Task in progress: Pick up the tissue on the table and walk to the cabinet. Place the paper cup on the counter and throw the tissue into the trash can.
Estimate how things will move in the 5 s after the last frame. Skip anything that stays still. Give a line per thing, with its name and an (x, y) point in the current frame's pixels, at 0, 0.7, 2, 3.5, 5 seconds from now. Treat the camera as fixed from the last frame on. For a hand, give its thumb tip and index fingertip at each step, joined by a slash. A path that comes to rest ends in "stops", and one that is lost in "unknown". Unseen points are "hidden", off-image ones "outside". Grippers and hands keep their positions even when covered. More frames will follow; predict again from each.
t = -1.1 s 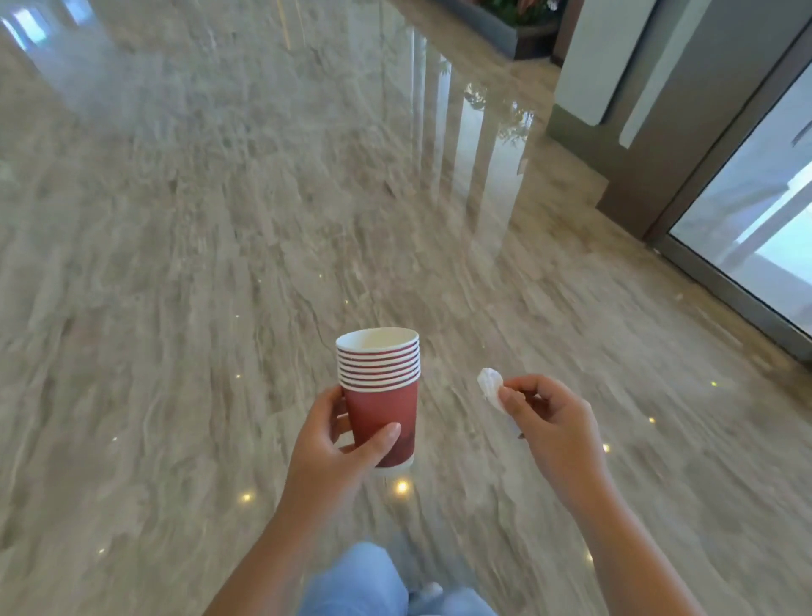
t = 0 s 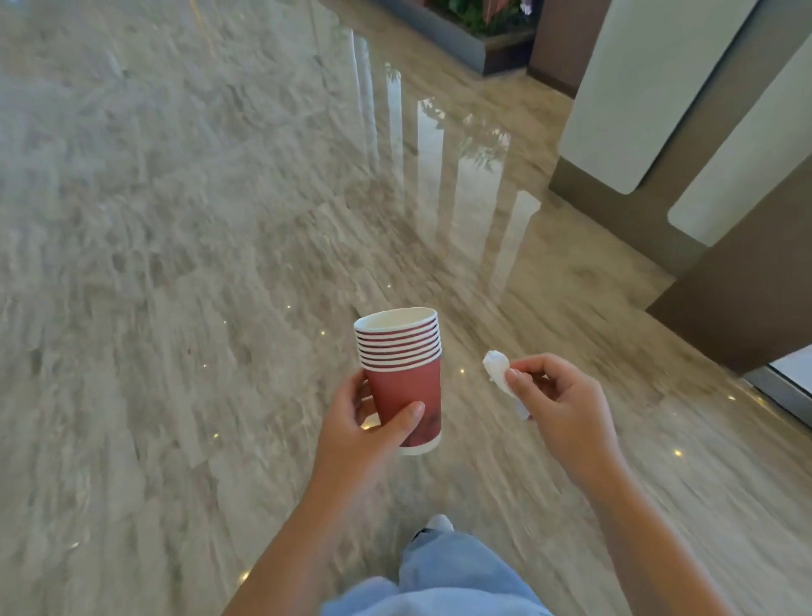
stack of red paper cups: (402, 380) (364, 80) outside outside outside
crumpled white tissue: (502, 378) (413, 73) outside outside outside
left hand: (416, 409)/(389, 372) (370, 94)/(359, 78) outside outside outside
right hand: (506, 374)/(503, 377) (415, 74)/(412, 69) outside outside outside

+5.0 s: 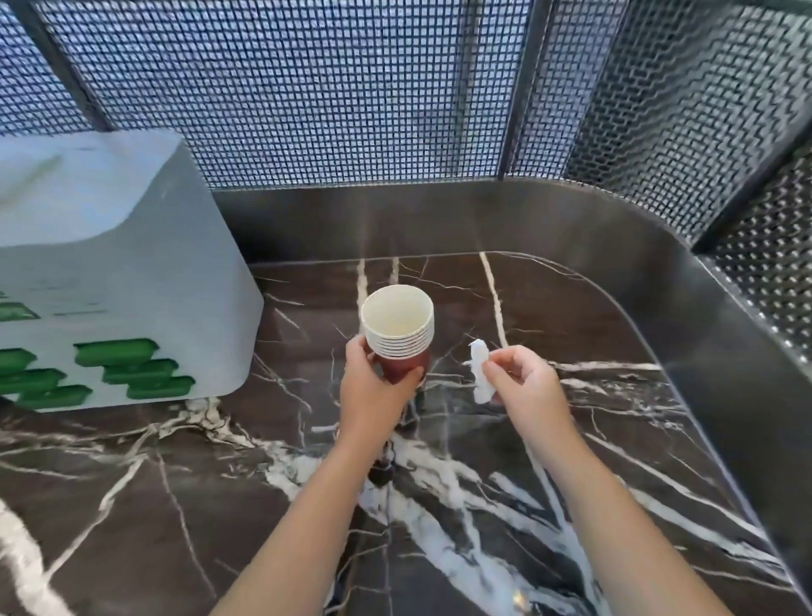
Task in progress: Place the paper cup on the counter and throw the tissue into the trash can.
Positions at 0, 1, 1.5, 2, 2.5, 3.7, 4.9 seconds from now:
stack of red paper cups: (398, 335) (403, 288) (403, 288) (404, 290) (404, 290) (404, 290) hidden
crumpled white tissue: (481, 371) (463, 316) (467, 319) (486, 350) (518, 490) outside outside
left hand: (419, 369)/(381, 332) (421, 320)/(386, 284) (421, 320)/(382, 282) (415, 373)/(392, 346) (434, 519)/(425, 494) outside outside
right hand: (485, 362)/(480, 364) (466, 312)/(463, 311) (471, 313)/(468, 314) (488, 343)/(486, 346) (516, 475)/(517, 484) outside outside/(532, 604)

